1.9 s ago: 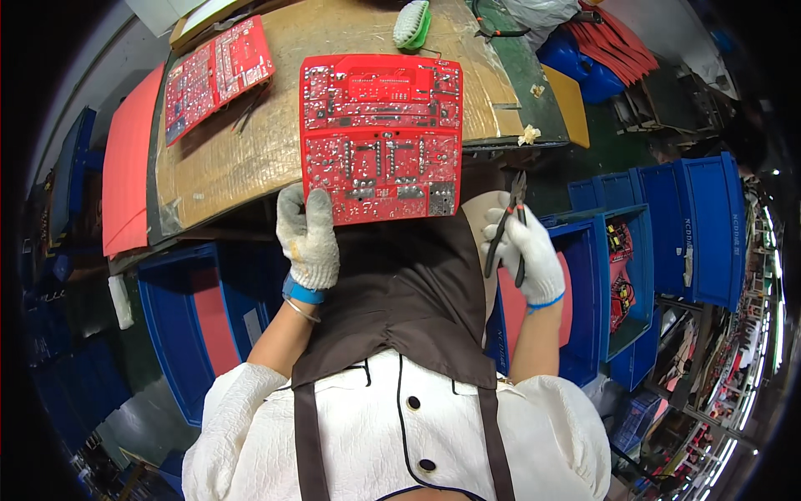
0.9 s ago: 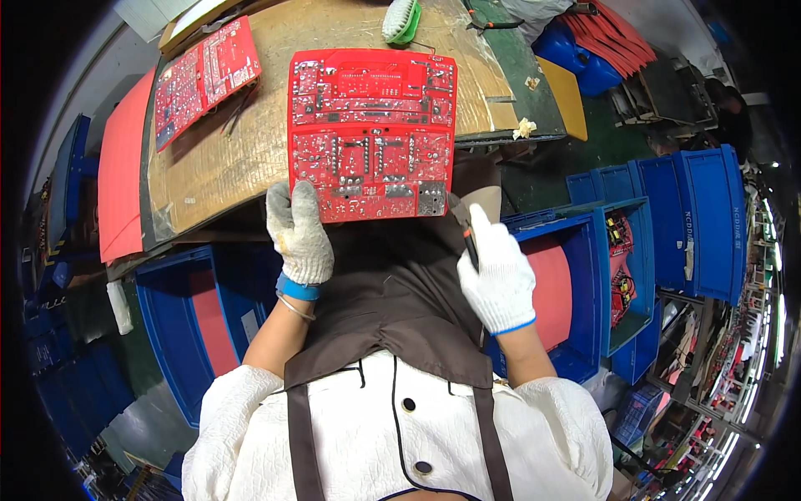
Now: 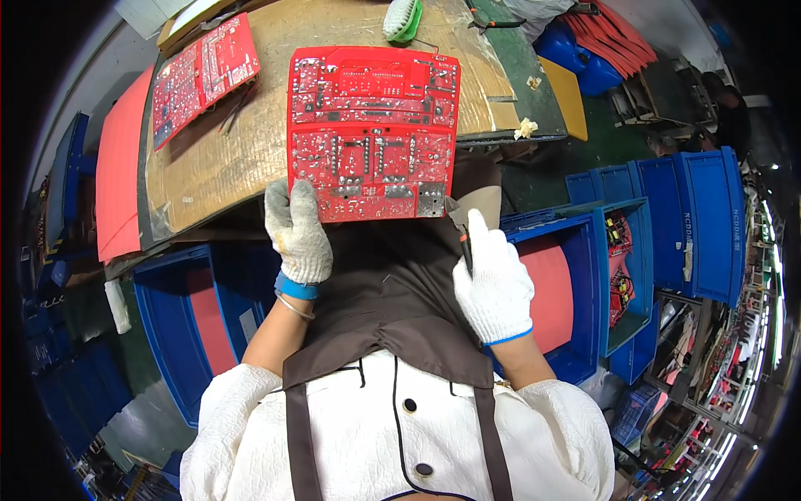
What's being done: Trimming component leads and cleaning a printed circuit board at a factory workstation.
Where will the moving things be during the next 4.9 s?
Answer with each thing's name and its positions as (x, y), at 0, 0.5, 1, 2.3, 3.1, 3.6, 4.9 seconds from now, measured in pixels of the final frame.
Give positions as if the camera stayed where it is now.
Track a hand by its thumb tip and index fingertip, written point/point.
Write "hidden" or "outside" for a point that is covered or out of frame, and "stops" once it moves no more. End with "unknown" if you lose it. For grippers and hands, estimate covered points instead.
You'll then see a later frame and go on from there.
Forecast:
black-handled diagonal cutters: (462, 232) (475, 199) (475, 183) (486, 173) (494, 164) (486, 167) (482, 181)
left hand: (297, 182)/(299, 184) (295, 184)/(297, 184) (293, 176)/(296, 176) (291, 167)/(298, 168) stops
right hand: (467, 261)/(473, 212) (477, 228)/(485, 178) (488, 212)/(481, 158) (513, 187)/(486, 146) (519, 183)/(491, 143) (524, 174)/(487, 140) (516, 177)/(484, 156)

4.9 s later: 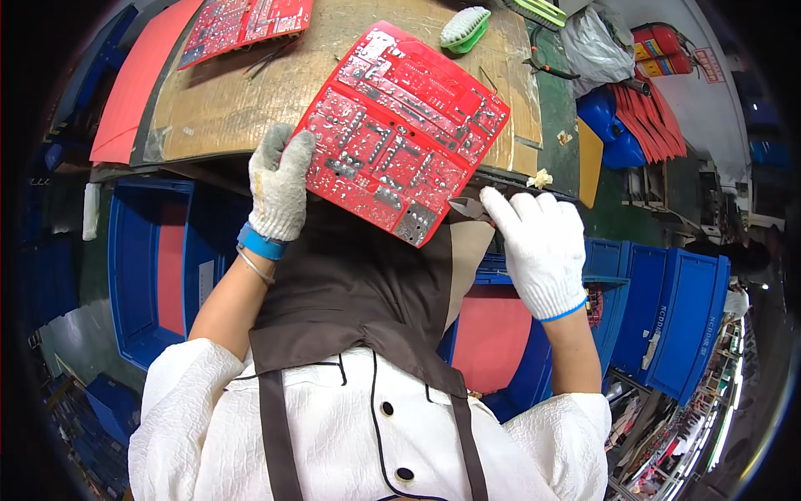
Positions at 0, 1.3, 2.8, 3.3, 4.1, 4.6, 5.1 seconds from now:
black-handled diagonal cutters: (482, 217) (482, 218) (489, 223) (484, 201) (516, 202) (514, 173) (508, 165)
left hand: (303, 133)/(306, 140) (303, 131)/(306, 141) (301, 144)/(301, 149) (299, 146)/(300, 148) (297, 149)/(300, 150) stops
right hand: (516, 224)/(493, 192) (511, 232)/(493, 194) (476, 248)/(494, 207) (486, 228)/(500, 185) (493, 217)/(510, 192) (508, 195)/(525, 157) (511, 192)/(518, 149)

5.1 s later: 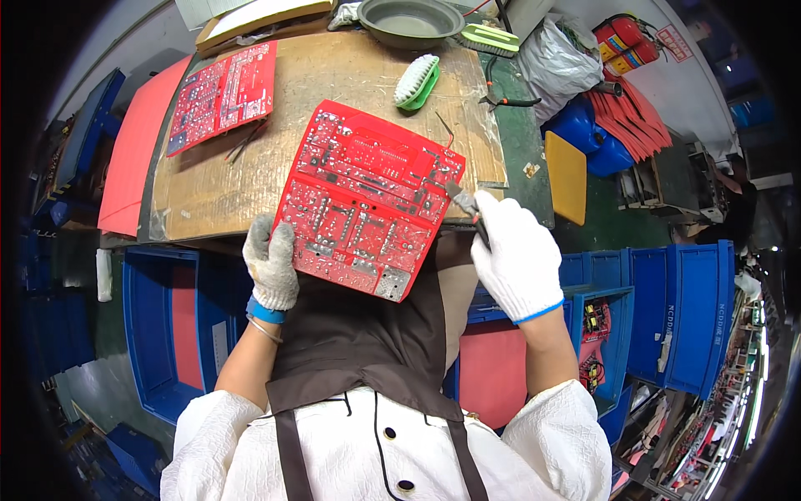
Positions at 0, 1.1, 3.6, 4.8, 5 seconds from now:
black-handled diagonal cutters: (473, 213) (504, 176) (497, 189) (490, 188) (480, 180)
right hand: (480, 237)/(479, 196) (516, 197)/(504, 154) (523, 200)/(502, 175) (505, 212)/(490, 171) (497, 200)/(484, 160)

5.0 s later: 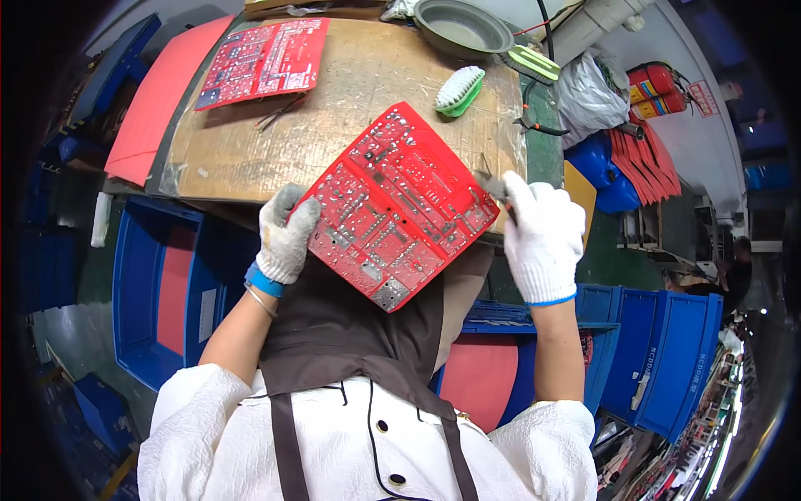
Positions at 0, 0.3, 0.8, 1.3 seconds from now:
black-handled diagonal cutters: (503, 197) (492, 187) (468, 184) (475, 178)
right hand: (515, 219)/(512, 179) (509, 205)/(503, 176) (492, 196)/(485, 167) (488, 198)/(482, 169)

